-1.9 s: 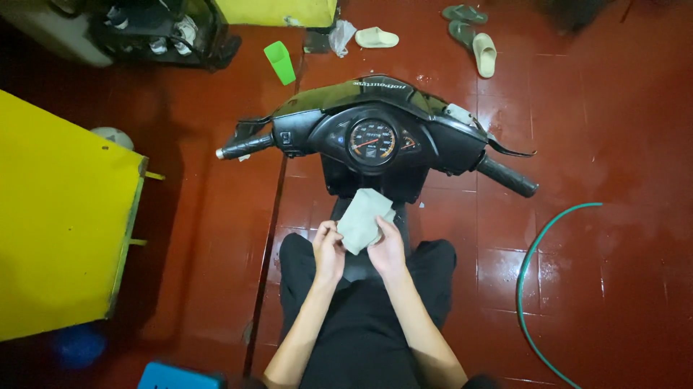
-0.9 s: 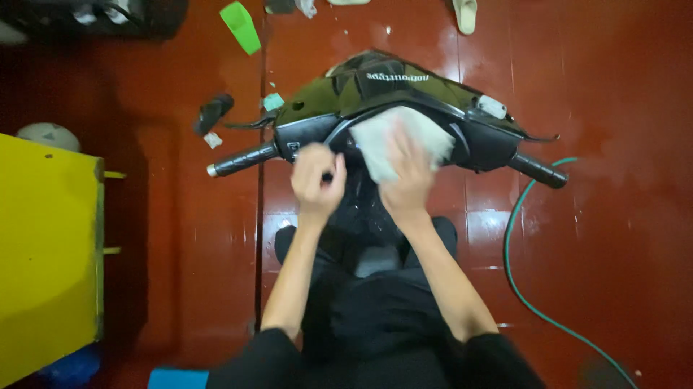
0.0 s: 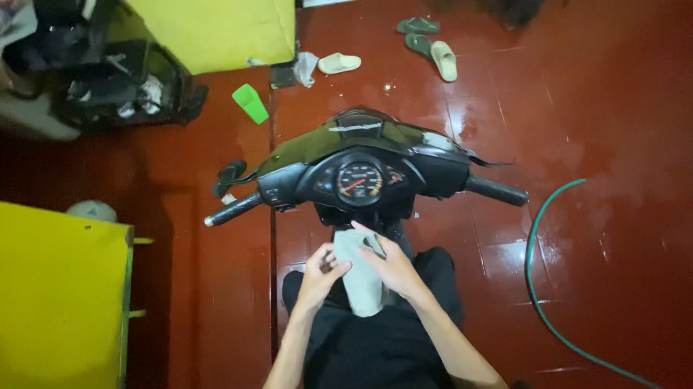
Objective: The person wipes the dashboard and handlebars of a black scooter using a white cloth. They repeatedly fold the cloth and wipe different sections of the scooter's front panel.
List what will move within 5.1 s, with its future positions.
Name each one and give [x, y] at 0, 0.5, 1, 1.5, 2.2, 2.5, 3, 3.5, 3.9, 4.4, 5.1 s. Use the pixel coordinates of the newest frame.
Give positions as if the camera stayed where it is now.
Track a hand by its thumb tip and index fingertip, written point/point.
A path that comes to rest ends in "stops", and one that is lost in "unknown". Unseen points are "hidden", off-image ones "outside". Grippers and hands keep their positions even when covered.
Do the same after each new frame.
white cloth: [360, 270] [359, 259] [367, 265] [365, 277] [339, 277] [345, 279] [355, 273] [353, 258] [348, 265] [339, 294] [334, 282]
left hand: [352, 265]/[345, 250] [354, 273]/[337, 253] [352, 272]/[359, 254] [361, 289]/[372, 259] [338, 267]/[335, 261] [335, 269]/[335, 262] [338, 277]/[331, 261] [325, 254]/[327, 249] [346, 286]/[339, 247] [348, 303]/[346, 279] [301, 267]/[304, 267]
right hand: [351, 249]/[350, 230] [376, 277]/[375, 254] [374, 275]/[381, 265] [364, 290]/[359, 260] [341, 281]/[337, 255] [353, 284]/[359, 273] [366, 271]/[379, 238] [373, 249]/[380, 239] [362, 259]/[359, 253] [357, 290]/[347, 292] [368, 269]/[357, 267]

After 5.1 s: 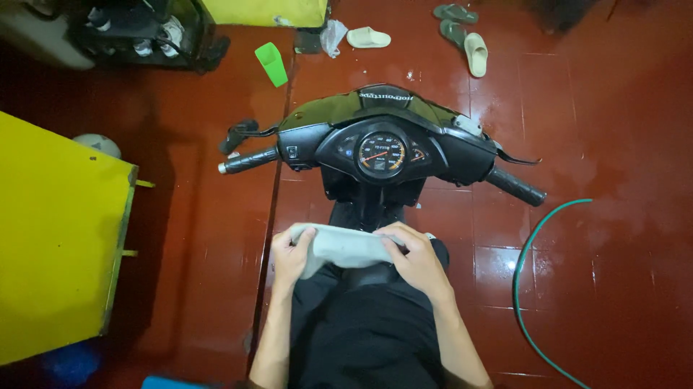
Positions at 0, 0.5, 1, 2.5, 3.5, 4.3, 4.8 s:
white cloth: [346, 247] [353, 250] [362, 222] [386, 259] [371, 260] [347, 260] [374, 229]
left hand: [315, 230]/[318, 230] [346, 228]/[342, 238] [361, 231]/[363, 230] [390, 262]/[388, 238] [385, 254]/[372, 248] [387, 229]/[379, 214] [377, 243]/[382, 220]
right hand: [383, 239]/[373, 235] [360, 239]/[357, 237] [363, 239]/[366, 229] [400, 247]/[392, 250] [404, 259]/[397, 250] [361, 254]/[363, 242] [384, 226]/[387, 227]

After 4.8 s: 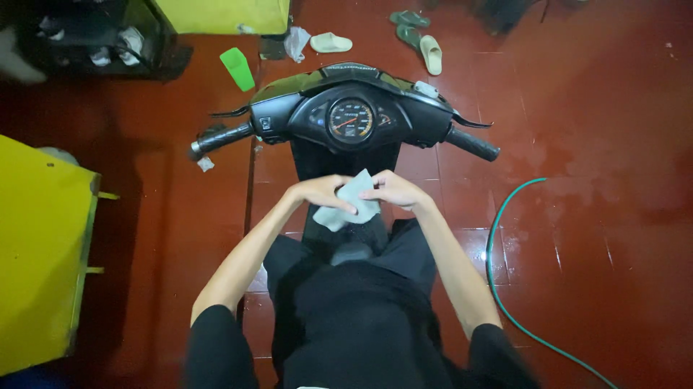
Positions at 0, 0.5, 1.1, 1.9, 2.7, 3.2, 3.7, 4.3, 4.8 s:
white cloth: [351, 203] [358, 194] [340, 186] [340, 191] [353, 180] [350, 113] [375, 110] [337, 137] [397, 93]
left hand: [354, 216]/[358, 197] [361, 180]/[357, 167] [342, 182]/[314, 144] [335, 203]/[321, 169] [319, 208]/[314, 202] [241, 326]/[258, 302] [306, 117]/[308, 114] [308, 100]/[306, 77] [300, 108]/[294, 82]
right hand: [360, 197]/[363, 198] [395, 177]/[369, 179] [356, 190]/[361, 165] [343, 206]/[345, 179] [355, 189]/[342, 171] [347, 120]/[332, 87] [370, 109]/[395, 85] [338, 152]/[334, 118] [392, 92]/[413, 68]

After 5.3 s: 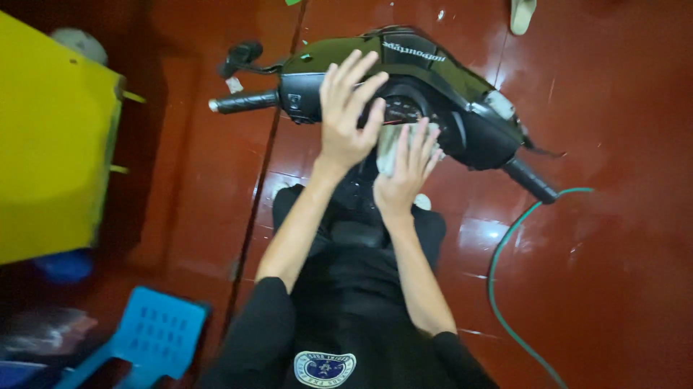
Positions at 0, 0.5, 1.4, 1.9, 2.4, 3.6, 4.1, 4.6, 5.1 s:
white cloth: [403, 147] [375, 131] [385, 181] [345, 175] [359, 182] [405, 90] [459, 128] [495, 142] [557, 134]
left hand: [383, 101]/[387, 77] [392, 140]/[380, 103] [374, 146]/[382, 160] [348, 173]/[349, 155] [358, 148]/[352, 157] [366, 51]/[342, 27] [372, 74]/[352, 26] [372, 78]/[357, 44] [368, 78]/[353, 50]
right hand: [388, 159]/[404, 125] [372, 131]/[370, 106] [392, 183]/[397, 173] [341, 171]/[350, 165] [368, 175]/[377, 171] [389, 99]/[409, 61] [472, 141]/[482, 132] [485, 140]/[475, 125] [553, 144]/[554, 122]

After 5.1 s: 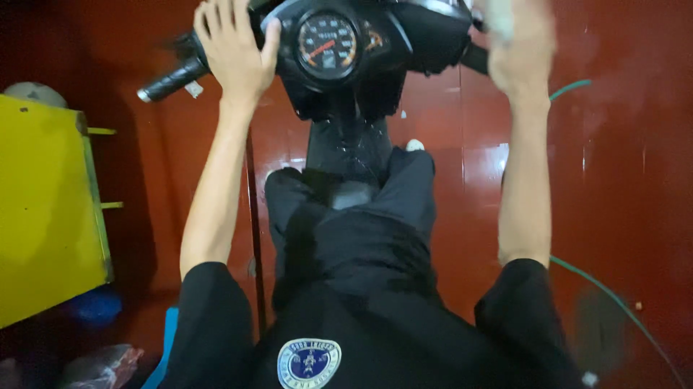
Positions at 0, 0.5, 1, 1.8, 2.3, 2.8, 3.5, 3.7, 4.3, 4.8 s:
white cloth: [497, 16] outside [510, 19] [536, 19] [340, 107] [275, 58] [294, 37] [318, 86] [350, 126] [320, 28]
left hand: [277, 19]/outside [278, 25]/outside [274, 25]/outside [283, 46]/[263, 18] [337, 96]/[345, 88] [301, 82]/[316, 48] [317, 52]/[328, 17] [334, 100]/[344, 79] [325, 110]/[321, 91] [228, 65]/[234, 56]
right hand: [498, 30]/[489, 3] [499, 16]/outside [515, 7]/[507, 24] [565, 7]/outside [365, 91]/[368, 70] [357, 48]/[360, 14] [357, 43]/[363, 10] [361, 45]/[363, 12] [351, 111]/[355, 103] [325, 49]/[296, 2]

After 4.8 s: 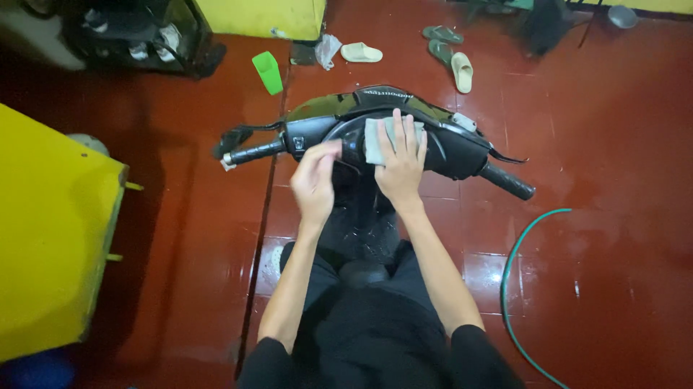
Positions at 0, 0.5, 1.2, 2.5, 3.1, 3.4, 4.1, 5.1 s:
white cloth: [390, 139] [381, 146] [386, 177] [367, 182] [376, 172] [407, 174] [421, 136] [423, 151]
left hand: [332, 158]/[339, 153] [326, 234]/[329, 244] [335, 173]/[333, 156] [368, 187]/[364, 163] [383, 178]/[375, 163] [409, 187]/[413, 175] [357, 141]/[352, 125] [361, 124]/[356, 110]
right hand: [389, 153]/[377, 121] [387, 155]/[373, 128] [381, 184]/[387, 163] [365, 187]/[370, 177] [392, 183]/[404, 168] [401, 190]/[413, 165] [398, 156]/[406, 117] [409, 160]/[405, 134]

